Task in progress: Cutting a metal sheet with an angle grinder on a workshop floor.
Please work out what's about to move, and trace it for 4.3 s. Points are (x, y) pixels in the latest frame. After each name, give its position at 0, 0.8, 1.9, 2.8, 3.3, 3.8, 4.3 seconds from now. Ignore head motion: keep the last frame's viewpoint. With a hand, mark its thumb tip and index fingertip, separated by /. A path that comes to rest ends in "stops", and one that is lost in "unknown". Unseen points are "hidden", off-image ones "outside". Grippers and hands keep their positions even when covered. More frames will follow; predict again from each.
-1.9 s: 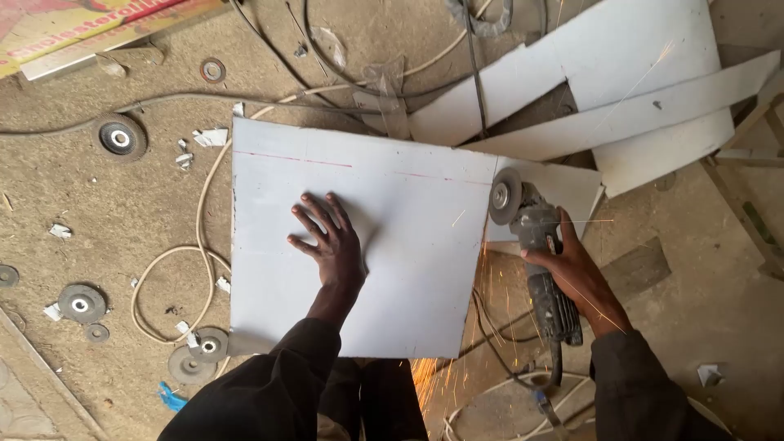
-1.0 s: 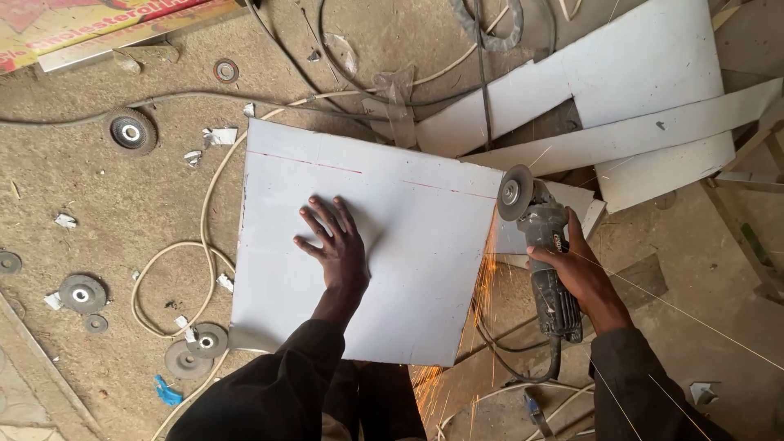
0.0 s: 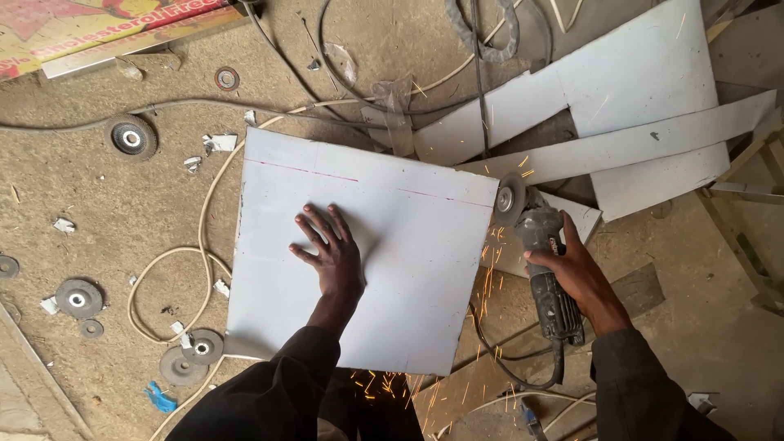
black angle grinder: (544, 252) (548, 246) (555, 304) (561, 384) (570, 399) (579, 400) (546, 419)
large square metal sheet with red line: (358, 255) (361, 256) (360, 254) (195, 245) (387, 217) (395, 208) (399, 212)
left hand: (340, 271)/(330, 213) (359, 292)/(332, 211) (321, 322)/(294, 325) (91, 393)/(92, 382) (300, 209)/(298, 209) (344, 245)/(304, 195) (367, 300)/(366, 229)
right hand: (520, 251)/(563, 209) (521, 244)/(562, 199) (535, 304)/(571, 255) (557, 383)/(584, 348) (565, 399)/(591, 362) (574, 404)/(603, 351) (533, 428)/(560, 366)

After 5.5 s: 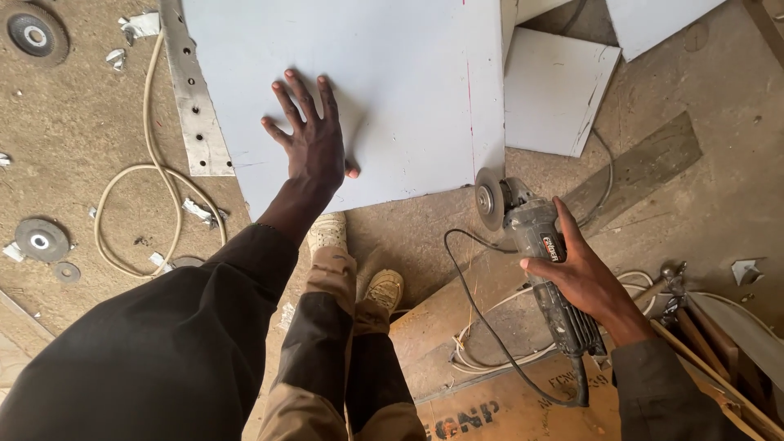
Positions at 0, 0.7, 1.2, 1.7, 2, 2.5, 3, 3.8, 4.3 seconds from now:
black angle grinder: (544, 257) (539, 247) (547, 289) (646, 313) (593, 248) (538, 251) (534, 244) (532, 248) (533, 226)
large square metal sheet with red line: (355, 67) (345, 56) (344, 45) (340, 57) (345, 56) (345, 56) (346, 55) (344, 51) (344, 43)
right hand: (524, 258)/(557, 194) (517, 249)/(552, 188) (533, 295)/(557, 231) (684, 350)/(668, 277) (576, 261)/(617, 196) (517, 260)/(553, 189) (511, 253)/(549, 186) (503, 251)/(540, 189) (506, 234)/(547, 168)

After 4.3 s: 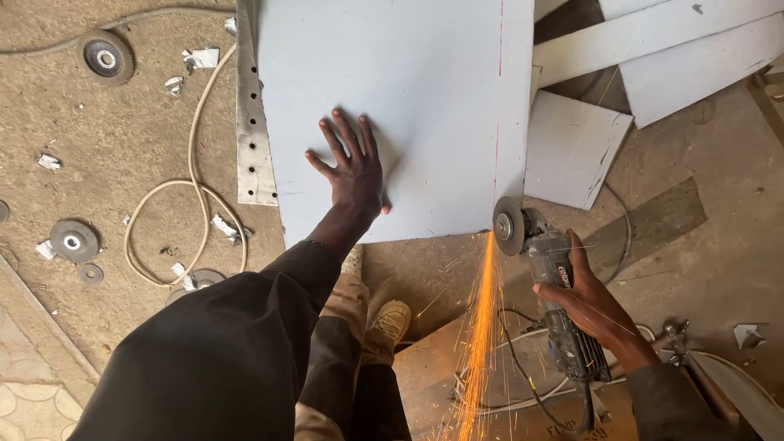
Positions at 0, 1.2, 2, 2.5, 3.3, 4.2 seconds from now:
black angle grinder: (555, 282) (550, 286) (551, 266) (552, 251) stops
right hand: (530, 288)/(569, 230) (526, 288)/(565, 231) (528, 271)/(570, 216) (529, 253)/(572, 198) (529, 257)/(575, 202) (522, 255)/(570, 195)

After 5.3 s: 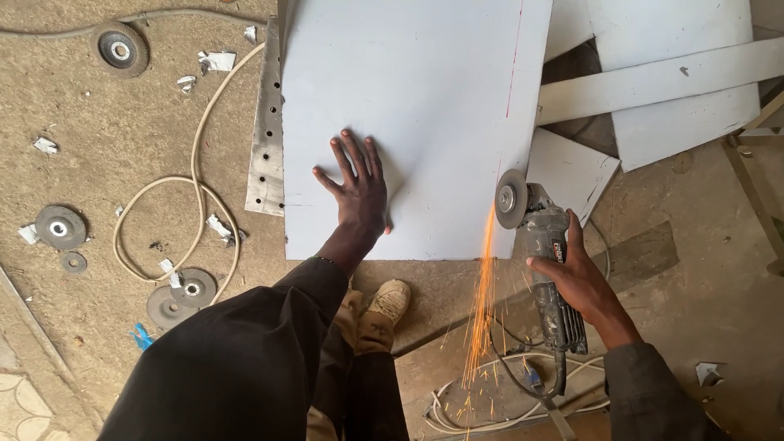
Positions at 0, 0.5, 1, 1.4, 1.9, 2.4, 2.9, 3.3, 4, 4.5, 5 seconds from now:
black angle grinder: (549, 255) (550, 239) (547, 265) (539, 272) (548, 257) (552, 239) (552, 230) (552, 220) (555, 201) (550, 249) (552, 226)
right hand: (525, 261)/(570, 212) (528, 246)/(572, 194) (525, 273)/(566, 222) (518, 275)/(561, 227) (524, 263)/(567, 214) (527, 240)/(570, 191) (527, 231)/(573, 183) (531, 221)/(575, 174) (531, 200)/(578, 153) (525, 249)/(569, 201) (526, 228)/(572, 181)

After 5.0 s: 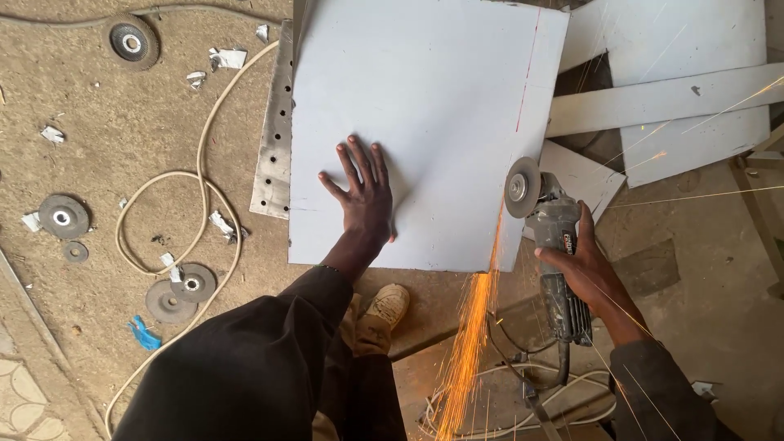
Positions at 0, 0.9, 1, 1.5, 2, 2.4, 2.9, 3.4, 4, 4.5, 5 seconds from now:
black angle grinder: (557, 245) (561, 223) (561, 222) (563, 211) (565, 196) (565, 191) (560, 220) (568, 203) (570, 182) (573, 166) (570, 193)
left hand: (391, 245)/(375, 150) (391, 244)/(374, 149) (390, 243)/(374, 149) (391, 244)/(374, 149) (390, 245)/(375, 149) (391, 245)/(374, 149) (390, 243)/(375, 150) (381, 201)/(364, 112) (381, 198)/(358, 109) stops
right hand: (531, 247)/(579, 201) (543, 222)/(587, 180) (545, 220)/(590, 178) (546, 211)/(590, 168) (552, 195)/(596, 152) (545, 191)/(599, 148) (540, 220)/(588, 178) (545, 202)/(593, 160) (554, 179)/(604, 136) (557, 164)/(613, 123) (546, 190)/(597, 149)

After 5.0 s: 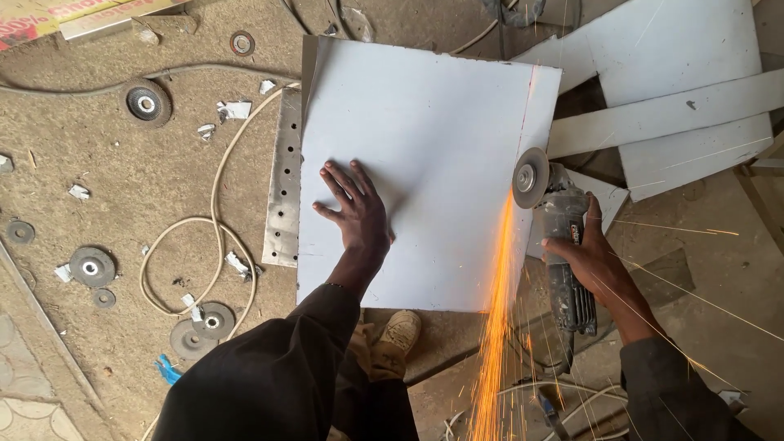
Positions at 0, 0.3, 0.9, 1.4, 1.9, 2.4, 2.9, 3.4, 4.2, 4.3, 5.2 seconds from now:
black angle grinder: (564, 236) (562, 234) (573, 239) (564, 238) (565, 215) (569, 201) (569, 193) (572, 179) (567, 197) (570, 194) (576, 166)
left hand: (384, 243)/(354, 167) (384, 241)/(353, 167) (379, 225)/(350, 161) (381, 228)/(350, 161) (385, 244)/(351, 164) (385, 242)/(350, 163) (383, 231)/(347, 159) (374, 219)/(347, 160) (366, 227)/(350, 162) (365, 223)/(351, 165) (378, 220)/(346, 157)
right hand: (540, 237)/(587, 191) (543, 235)/(590, 189) (559, 240)/(603, 191) (550, 240)/(593, 195) (543, 215)/(592, 171) (542, 204)/(592, 155) (555, 193)/(595, 147) (555, 182)/(598, 137) (536, 194)/(593, 149) (543, 192)/(601, 145) (561, 163)/(605, 120)

